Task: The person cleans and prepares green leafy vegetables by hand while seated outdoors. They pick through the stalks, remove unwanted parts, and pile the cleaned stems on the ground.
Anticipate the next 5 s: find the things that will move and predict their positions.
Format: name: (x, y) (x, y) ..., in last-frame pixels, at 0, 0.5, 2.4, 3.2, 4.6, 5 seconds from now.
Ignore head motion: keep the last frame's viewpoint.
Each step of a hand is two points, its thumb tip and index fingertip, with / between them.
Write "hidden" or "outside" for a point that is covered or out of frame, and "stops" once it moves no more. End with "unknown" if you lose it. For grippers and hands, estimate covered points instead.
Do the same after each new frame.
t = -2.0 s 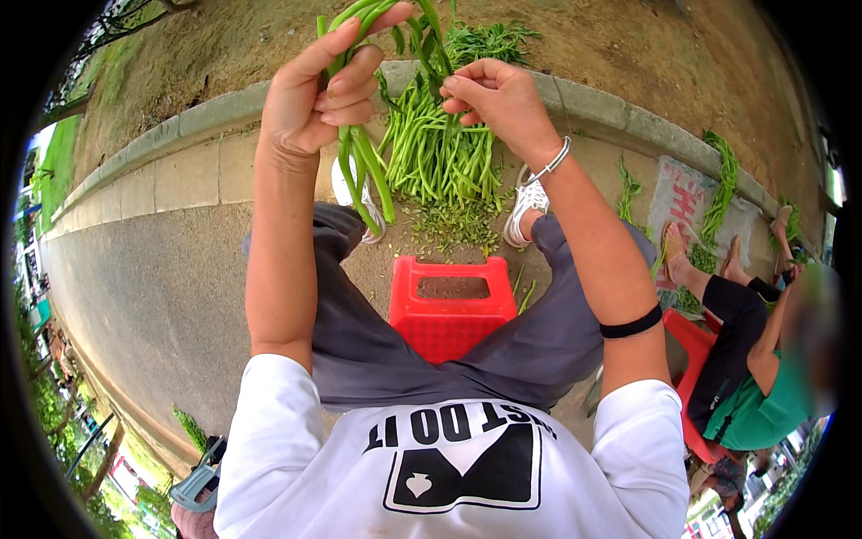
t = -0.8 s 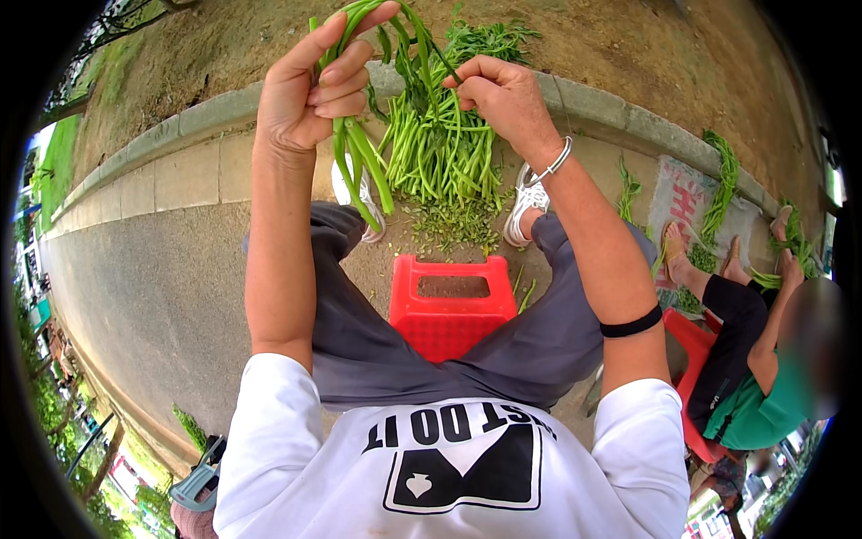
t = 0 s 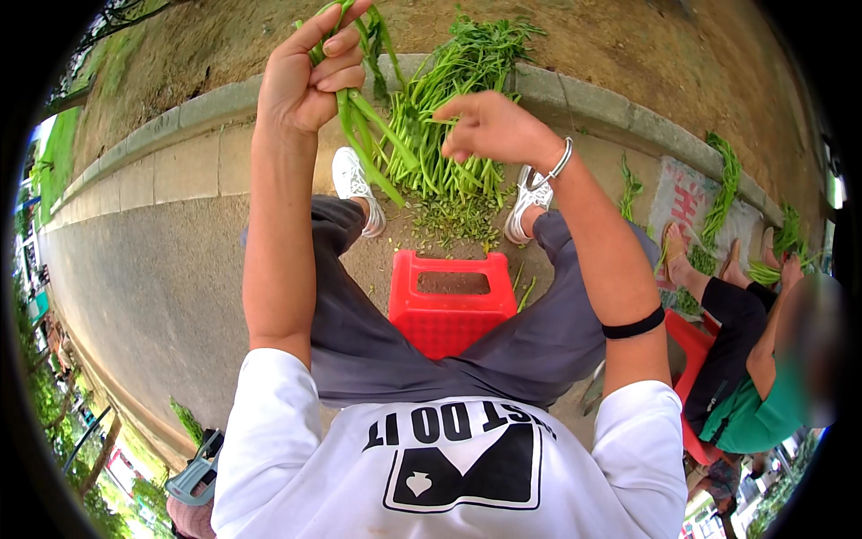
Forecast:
bunch of green vegetable stalks: (345, 84) (349, 84) (393, 69) (407, 71) (381, 69) (390, 68)
left hand: (332, 12)/(377, 3) (321, 22)/(357, 17) (407, 13)/(400, 55) (443, 29)/(426, 68) (382, 7)/(385, 49) (396, 9)/(402, 48)
right hand: (456, 139)/(441, 120) (441, 98)/(427, 116) (473, 74)/(438, 105) (483, 100)/(482, 114) (518, 106)/(507, 111) (483, 169)/(469, 151)

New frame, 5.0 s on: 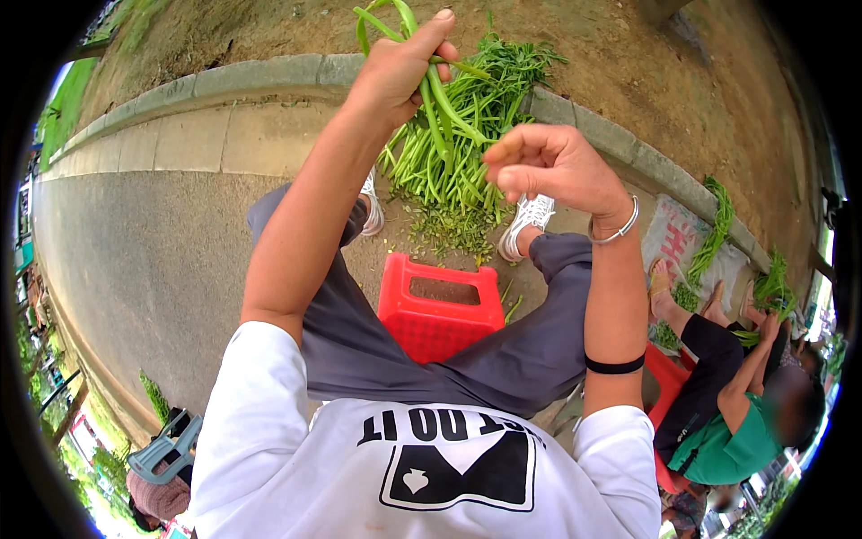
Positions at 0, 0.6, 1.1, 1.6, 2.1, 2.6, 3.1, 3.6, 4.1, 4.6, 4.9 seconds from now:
bunch of green vegetable stalks: (430, 73) (446, 84) (452, 93) (452, 89) (458, 90) (462, 90) (453, 82) (458, 89) (461, 88) (442, 72) (448, 73)
left hand: (448, 17)/(444, 56) (482, 38)/(468, 77) (486, 48)/(472, 85) (479, 35)/(468, 77) (479, 40)/(476, 79) (491, 43)/(485, 84) (479, 29)/(474, 73) (485, 40)/(476, 80) (483, 34)/(480, 76) (448, 18)/(452, 57) (458, 20)/(457, 62)
right hand: (504, 183)/(492, 164) (494, 149)/(488, 159) (481, 158)/(486, 175) (494, 146)/(503, 149) (497, 146)/(505, 143) (501, 149)/(505, 142) (500, 145)/(502, 141) (510, 150)/(508, 145) (538, 137)/(532, 125) (517, 195)/(516, 186) (506, 183)/(494, 182)

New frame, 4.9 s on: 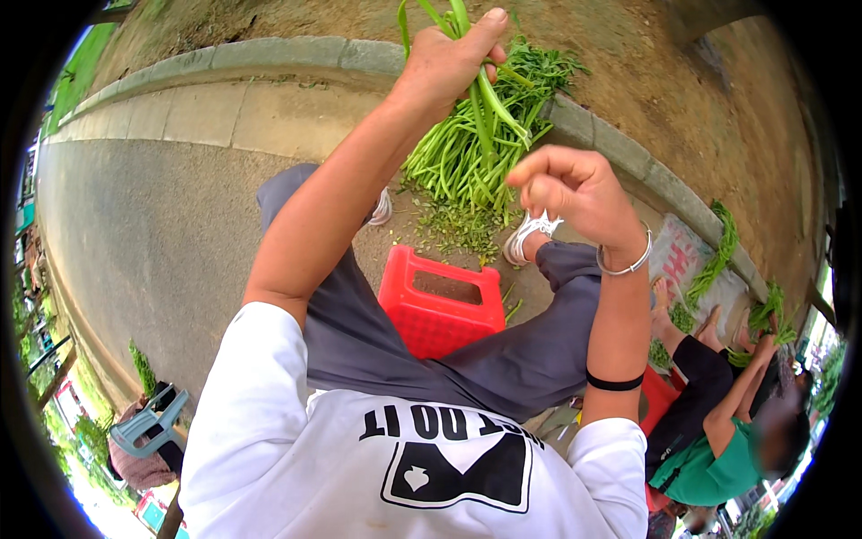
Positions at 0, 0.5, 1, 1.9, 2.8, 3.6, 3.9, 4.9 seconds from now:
bunch of green vegetable stalks: (478, 70) (479, 76) (488, 92) (450, 62) (460, 69) (462, 68) (467, 71) (453, 61)
left hand: (495, 19)/(488, 60) (519, 24)/(501, 66) (528, 43)/(509, 85) outside/(454, 27) (463, 15)/(464, 44) (467, 14)/(467, 47) (476, 17)/(474, 51) (455, 3)/(454, 35)
right hand: (529, 186)/(515, 184) (527, 136)/(505, 150) (520, 164)/(512, 181) (473, 240)/(459, 217) (519, 151)/(497, 172) (504, 148)/(484, 165) (505, 154)/(486, 172) (546, 127)/(525, 132)

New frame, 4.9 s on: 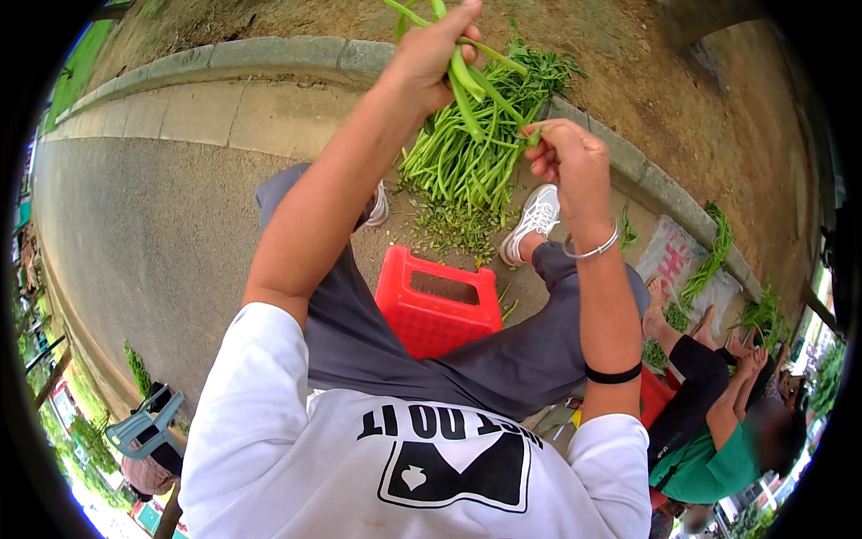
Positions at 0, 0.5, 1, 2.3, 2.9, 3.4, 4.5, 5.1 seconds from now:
bunch of green vegetable stalks: (459, 62) (440, 55) (456, 63) (464, 63) (477, 77) (481, 82) (480, 78) (476, 76)
left hand: (463, 5)/(460, 37) outside/(441, 26) (480, 3)/(464, 39) (473, 8)/(470, 41) (490, 21)/(488, 54) (495, 25)/(492, 58) (492, 21)/(488, 56) (501, 22)/(485, 57)
right hand: (549, 128)/(528, 133) (500, 226)/(491, 221) (513, 154)/(486, 162) (484, 208)/(474, 203) (493, 149)/(485, 158) (508, 151)/(484, 165) (514, 142)/(498, 149) (523, 131)/(505, 135)

